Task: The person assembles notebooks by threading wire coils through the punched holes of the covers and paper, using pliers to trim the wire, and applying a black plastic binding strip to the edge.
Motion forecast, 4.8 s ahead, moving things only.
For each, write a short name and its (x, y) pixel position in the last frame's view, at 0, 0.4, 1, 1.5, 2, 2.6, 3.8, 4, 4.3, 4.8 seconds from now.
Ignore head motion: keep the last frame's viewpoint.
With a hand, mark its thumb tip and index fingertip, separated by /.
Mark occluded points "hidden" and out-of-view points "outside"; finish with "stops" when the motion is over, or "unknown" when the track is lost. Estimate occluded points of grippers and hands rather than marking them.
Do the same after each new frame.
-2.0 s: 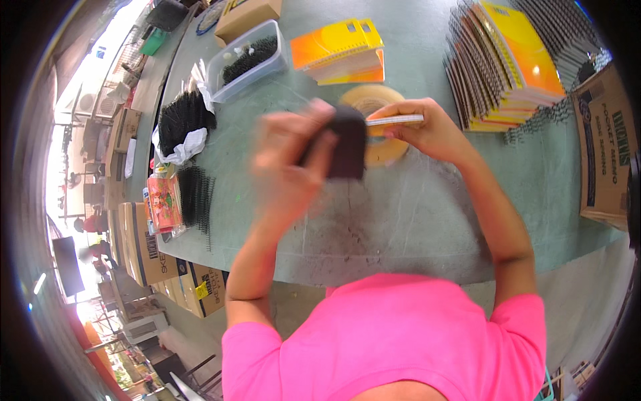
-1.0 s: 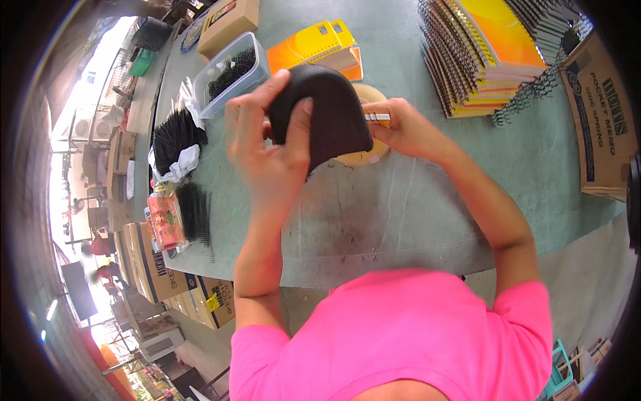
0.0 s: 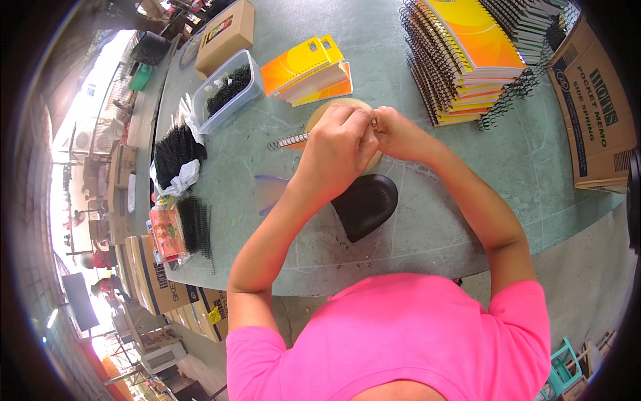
yellow-orange pocket notebook: (329, 136) (325, 140) (474, 18) (459, 21) (466, 22) stops
yellow-orange pocket notebook: (294, 64) (294, 64) (294, 64) (294, 64) (294, 64) (303, 69) (334, 138) (330, 138) (335, 114) (327, 129)
black spiral wire coil: (320, 135) (317, 140) (467, 9) (439, 26) (445, 35) hidden hidden hidden hidden hidden
black spiral wire coil: hidden hidden hidden hidden hidden hidden hidden (207, 229) (221, 221) (259, 167)
left hand: (368, 132)/(371, 115) (365, 134)/(370, 120) (299, 128)/(280, 109) (339, 149)/(331, 137) (314, 173)/(309, 167) (312, 181)/(304, 174) (278, 175)/(265, 157) (214, 232)/(211, 238) (222, 231)/(217, 229) (263, 172)/(263, 162)
right hand: (358, 139)/(351, 132) (361, 140)/(358, 137) (473, 44)/outside (450, 70)/(456, 26) (312, 74)/(300, 51) (334, 71)/(309, 62) (339, 138)/(326, 135) (337, 132)/(325, 130) (336, 119)/(327, 112) (319, 126)/(316, 118)

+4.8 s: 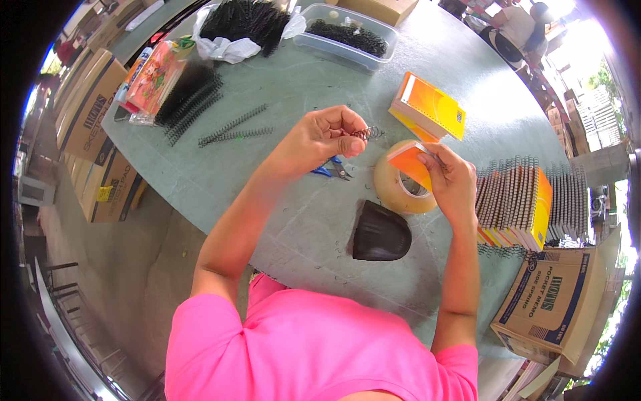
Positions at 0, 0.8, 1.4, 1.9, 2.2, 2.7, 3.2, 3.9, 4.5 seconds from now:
blue-handled cutting pliers: (330, 167) (330, 167) (330, 167) (330, 167) (337, 190) (402, 144) (418, 150) (415, 151) (385, 188)
black spiral wire coil: (359, 134) (388, 146) (396, 140) (371, 114) (366, 127) (377, 113) hidden hidden (375, 126)
left hand: (361, 144)/(363, 134) (393, 150)/(380, 147) (395, 154)/(399, 136) (307, 171)/(333, 152) (310, 195)/(327, 174) (372, 149)/(365, 129) (376, 151)/(361, 128) (365, 144)/(360, 131) (382, 235)/(387, 210)
right hand: (419, 158)/(419, 150) (416, 158)/(413, 151) (411, 152)/(413, 141) (413, 149)/(417, 135) (406, 152)/(415, 138) (407, 147)/(416, 143) (406, 146)/(417, 145) (404, 149)/(416, 149) (430, 179)/(435, 168)

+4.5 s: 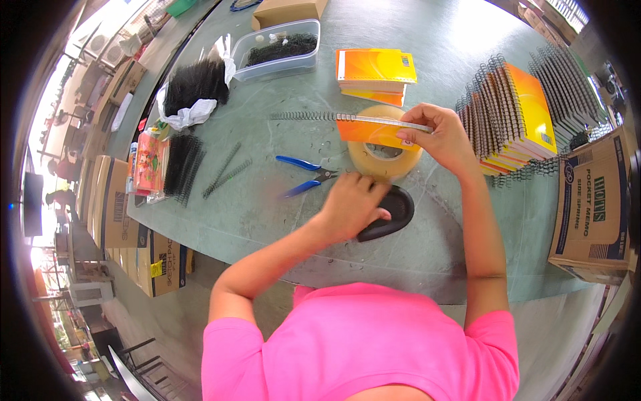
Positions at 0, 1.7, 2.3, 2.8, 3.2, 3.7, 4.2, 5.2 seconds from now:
black curved rubber pad: (386, 213) (381, 167) (379, 148) (383, 201) (376, 215) stops
yellow-orange pocket notebook: (381, 130) (381, 130) (389, 132) (369, 137) (379, 137) (385, 135) (387, 136) (381, 140)
black spiral wire coil: (319, 116) (336, 119) (348, 124) (357, 128) (368, 131) (378, 126) (378, 130) (375, 133)
left hand: (382, 210)/(377, 184) (375, 155)/(386, 133) (372, 139)/(381, 113) (386, 190)/(398, 171) (384, 135)/(385, 118) (386, 138)/(383, 119) (404, 140)/(401, 121) (382, 138)/(385, 124)
right hand: (396, 136)/(398, 122) (395, 144)/(386, 128) (394, 143)/(386, 127) (396, 150)/(386, 134) (403, 144)/(397, 133) (406, 138)/(404, 130) (406, 143)/(407, 141) (403, 147)/(408, 140)

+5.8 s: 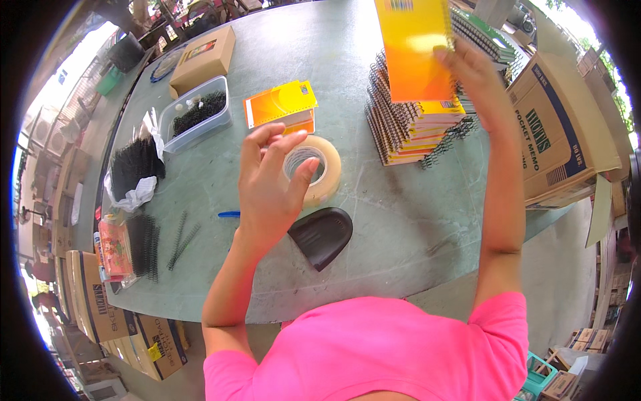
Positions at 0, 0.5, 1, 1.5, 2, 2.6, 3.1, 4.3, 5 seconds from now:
blue-handled cutting pliers: (236, 218) (236, 218) (236, 218) (236, 218) (236, 218) (236, 218) (236, 218) (236, 218) (252, 221)
yellow-orange pocket notebook: (417, 45) (429, 77) stops
yellow-orange pocket notebook: (280, 103) (280, 103) (286, 107) (276, 167) (297, 153) (291, 165) (293, 164) (303, 160) (303, 157)
black spiral wire coil: (449, 40) (410, 82) hidden hidden hidden hidden hidden hidden hidden
black spiral wire coil: (185, 246) (185, 246) (185, 246) (185, 246) (178, 224) (212, 199) (256, 171) (230, 179) (245, 166)
left hand: (314, 164)/(303, 137) (298, 184)/(295, 168) (217, 229)/(214, 221) (265, 202)/(250, 169) (185, 232)/(182, 229) (266, 190)/(260, 170) (263, 177)/(257, 174) (266, 172)/(254, 163) (246, 240)/(248, 214)
right hand: (441, 56)/(429, 41) (447, 76)/(445, 49) (297, 121)/(282, 112) (294, 165)/(287, 159) (307, 153)/(304, 145) (287, 159)/(284, 155) (296, 160)/(277, 158) (279, 166)/(279, 153) (277, 160)/(278, 149)

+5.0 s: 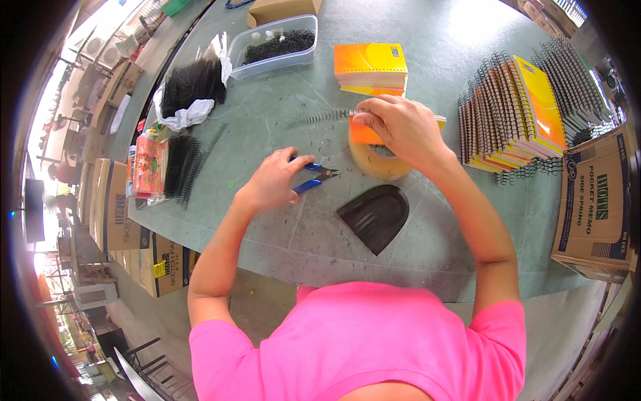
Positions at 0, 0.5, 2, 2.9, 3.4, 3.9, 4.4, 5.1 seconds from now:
black curved rubber pad: (376, 217) (376, 217) (311, 133) (349, 148) (370, 151) (394, 156) (386, 223) (379, 215)
blue-handled cutting pliers: (312, 175) (325, 128) (307, 173) stops
yellow-orange pocket notebook: (391, 128) (387, 132) (397, 131) (403, 136) (407, 145) (412, 140) (389, 134) (403, 142)
black spiral wire coil: (325, 117) (334, 112) (358, 119) (382, 126) (401, 128) (368, 115) (385, 119) (391, 129)
left hand: (297, 192)/(309, 167) (311, 146)/(312, 123) (314, 131)/(308, 103) (348, 146)/(354, 123) (362, 128)/(366, 107) (381, 136)/(389, 116) (392, 203)/(398, 188) (401, 137)/(400, 121)
right hand: (362, 122)/(365, 110) (355, 118)/(362, 113) (402, 141)/(399, 127) (402, 138)/(402, 128) (404, 150)/(402, 135) (406, 150)/(396, 131) (403, 145)/(395, 125) (420, 147)/(421, 136)

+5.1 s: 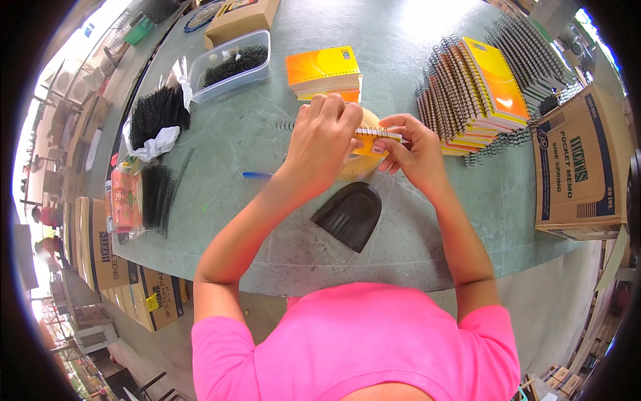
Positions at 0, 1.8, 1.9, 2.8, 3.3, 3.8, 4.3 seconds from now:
yellow-orange pocket notebook: (359, 140) (336, 138) (339, 138) (494, 79) (483, 74) stops
yellow-orange pocket notebook: (322, 65) (322, 65) (322, 65) (322, 65) (322, 65) (326, 66) (345, 117)
black spiral wire coil: (340, 129) (328, 129) (330, 128) (472, 76) hidden hidden hidden
black spiral wire coil: (181, 175) (181, 175) (181, 175) (181, 175) (181, 175) (181, 175) (200, 175)
left hand: (357, 136)/(354, 120) (386, 150)/(387, 136) (379, 148)/(378, 134) (426, 321)/(447, 335) outside (238, 189)/(242, 178) (220, 150)/(213, 134)
right hand: (378, 142)/(378, 131) (379, 155)/(379, 145) (379, 154)/(379, 143) (474, 102)/(483, 75) (422, 99)/(421, 81) (328, 84)/(320, 75) (348, 111)/(341, 101)

